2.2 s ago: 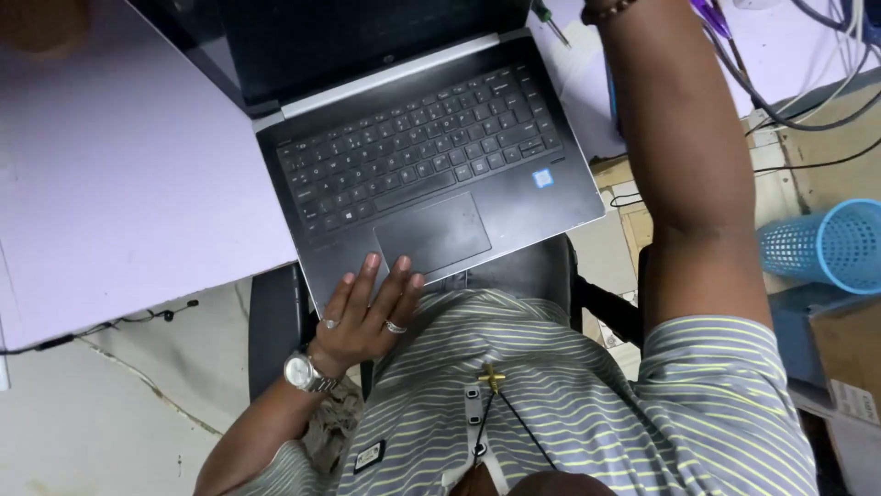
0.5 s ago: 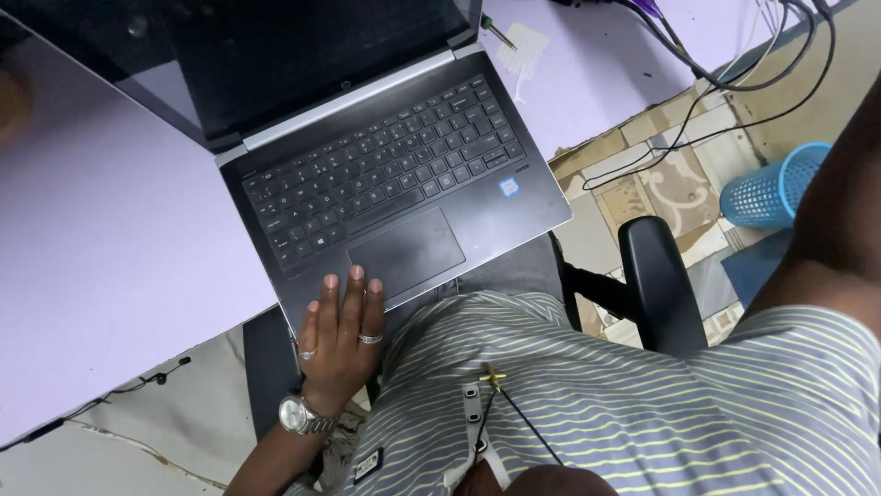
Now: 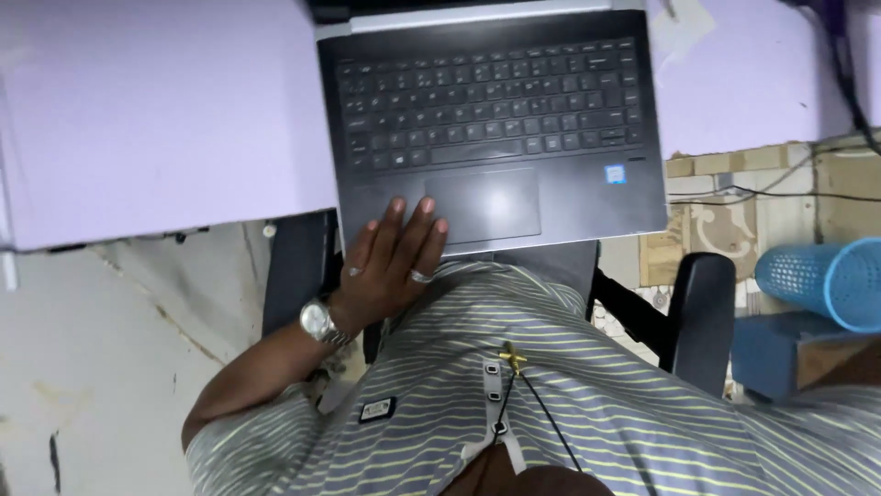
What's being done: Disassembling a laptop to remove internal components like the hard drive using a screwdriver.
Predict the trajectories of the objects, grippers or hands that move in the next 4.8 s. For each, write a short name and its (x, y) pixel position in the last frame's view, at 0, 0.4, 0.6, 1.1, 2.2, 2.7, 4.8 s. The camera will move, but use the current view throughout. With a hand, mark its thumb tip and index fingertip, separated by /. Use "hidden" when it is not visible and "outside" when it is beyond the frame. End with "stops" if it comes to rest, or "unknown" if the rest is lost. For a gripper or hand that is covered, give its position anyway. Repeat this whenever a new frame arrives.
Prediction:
left hand: (436, 225)/(441, 218) (448, 251)/(431, 218) (402, 182)/(380, 169) (390, 135)/(335, 62) (391, 123)/(315, 44) (376, 113)/(316, 64) (363, 137)/(252, 57)

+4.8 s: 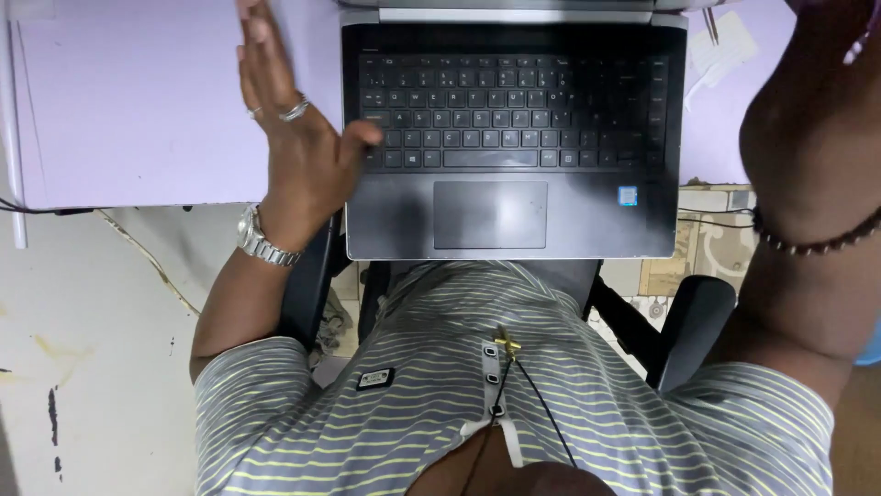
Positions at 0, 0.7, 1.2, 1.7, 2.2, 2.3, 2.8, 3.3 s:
silver HP laptop: (509, 117) (518, 121) (567, 108) (378, 92) (505, 165) (516, 179) (529, 205) (563, 197)
left hand: (384, 124)/(278, 32) (519, 226)/(554, 206) (543, 165)/(542, 165) (395, 135)/(304, 127) (390, 208)/(295, 173) (410, 239)/(328, 163) (410, 238)/(411, 204) (447, 282)/(462, 246)
right hand: outside/(801, 12) (584, 238)/(594, 232) (681, 276)/(786, 222) (642, 171)/(690, 91) (570, 226)/(628, 155) (618, 220)/(668, 165) (749, 206)/(743, 90) (717, 106)/(625, 87)

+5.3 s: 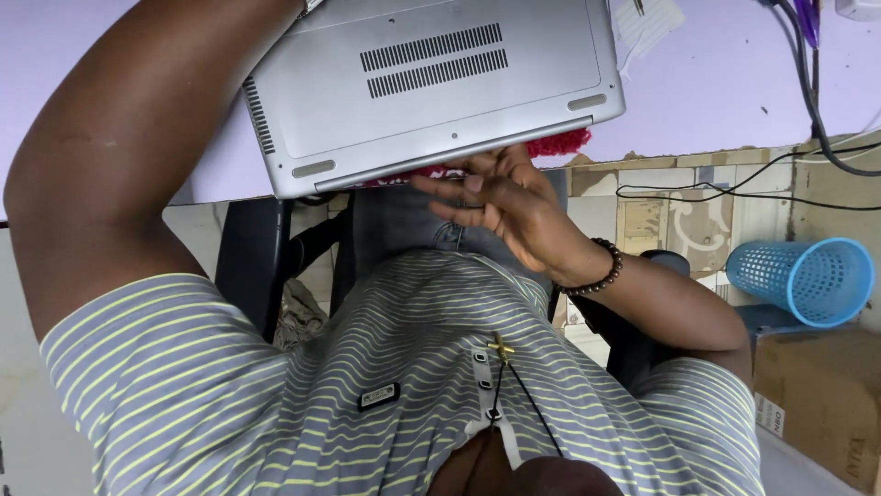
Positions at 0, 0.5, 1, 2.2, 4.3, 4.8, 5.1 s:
silver HP laptop: (434, 62) (407, 51) (409, 43) (410, 37) (403, 49) (406, 45) (411, 42)
right hand: (473, 189)/(490, 178) outside outside outside unknown

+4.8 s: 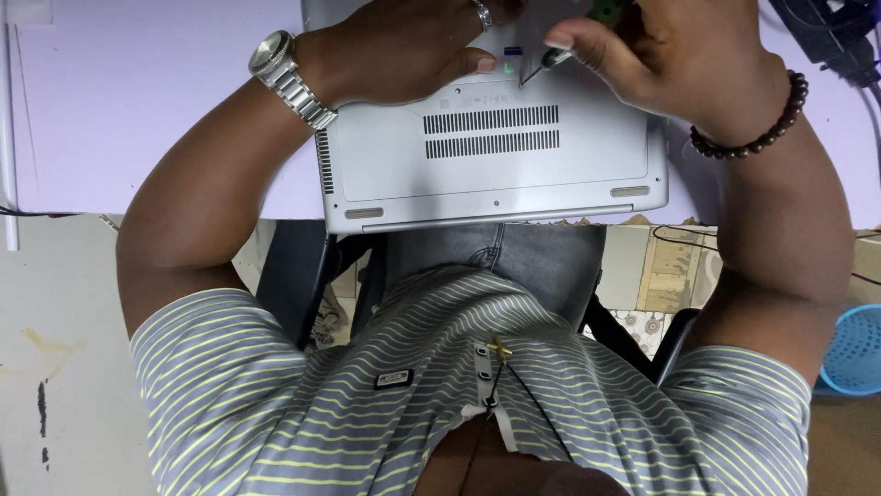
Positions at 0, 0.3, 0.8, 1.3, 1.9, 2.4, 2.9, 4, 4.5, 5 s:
silver HP laptop: (485, 96) (490, 94) (492, 99) (491, 98) (493, 99) (492, 105) (502, 167) (501, 163) (501, 163) (506, 149)
green-handled screwdriver: (573, 41) (588, 42) (587, 32) (584, 29) (594, 15) (599, 48) (602, 76) (613, 62) (607, 55) (621, 75)
left hand: (491, 65)/(508, 21) (493, 67)/(511, 20) (499, 72)/(523, 14) (497, 72)/(504, 27) (497, 74)/(525, 8) (495, 86)/(520, 39) (507, 146)/(543, 96) (542, 167)/(534, 160) (450, 79)/(442, 113) (275, 92)/(301, 101)
right hand: (556, 54)/outside (543, 79)/(580, 17) (562, 29)/(585, 7) (576, 36)/outside outside unknown

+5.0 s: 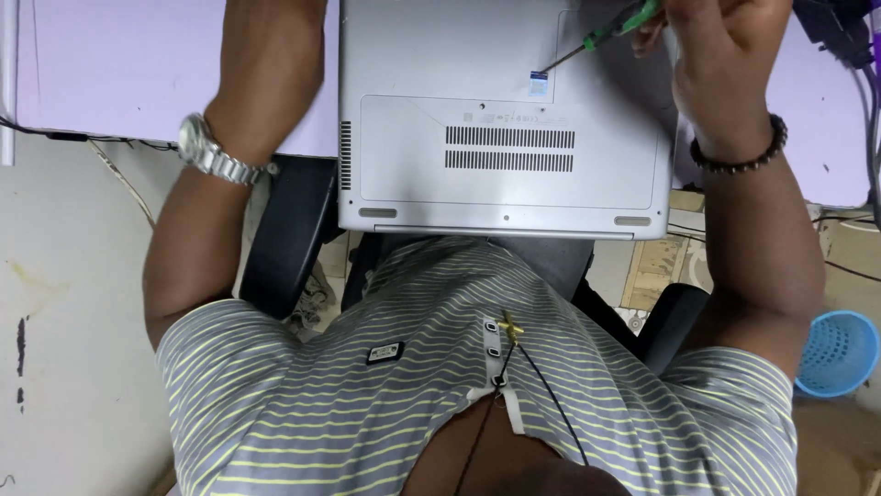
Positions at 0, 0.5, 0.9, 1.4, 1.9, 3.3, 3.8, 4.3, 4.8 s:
green-handled screwdriver: (622, 26) (653, 121) (703, 93) (563, 76) (553, 108) (501, 168) (500, 174) (501, 160) (546, 111)
left hand: (285, 27)/(310, 37) (392, 83)/(354, 5) (393, 76)/(359, 1) (347, 27)/outside (369, 35)/(373, 6) (367, 42)/(364, 17) (369, 48)/(329, 82) (362, 42)/(340, 54) unknown
right hand: outside/(645, 20) (711, 103)/(700, 101) (765, 58)/(765, 55) (599, 48)/(613, 34) (600, 98)/(570, 110) (531, 193)/(497, 179) (535, 212)/(498, 188) (540, 199)/(512, 171) (579, 119)/(558, 105)

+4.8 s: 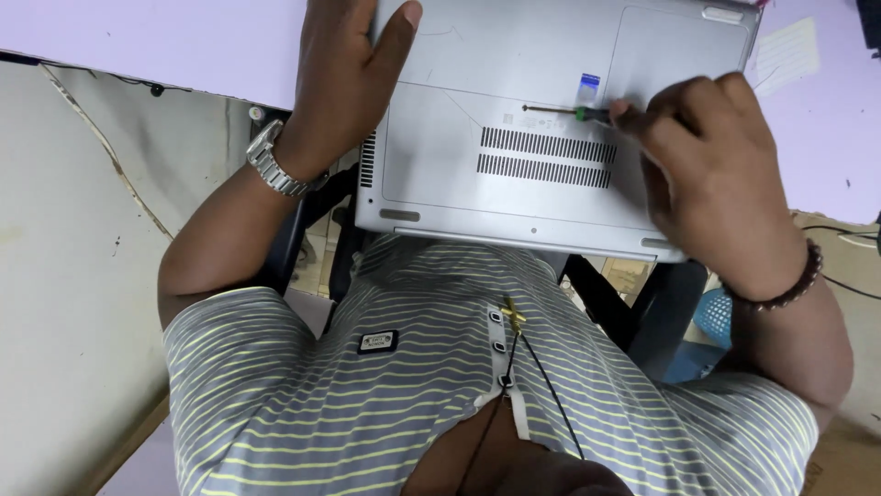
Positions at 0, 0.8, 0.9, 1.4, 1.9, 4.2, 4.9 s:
green-handled screwdriver: (600, 116) (591, 110) (579, 119) (601, 117) (599, 92) (793, 96) (793, 96)
right hand: (634, 129)/(617, 112) (627, 106)/(618, 102) (626, 113)/(606, 108) (645, 124)/(610, 114) (635, 84)/(632, 97) (867, 148)/(861, 133) (642, 117)/(613, 103)

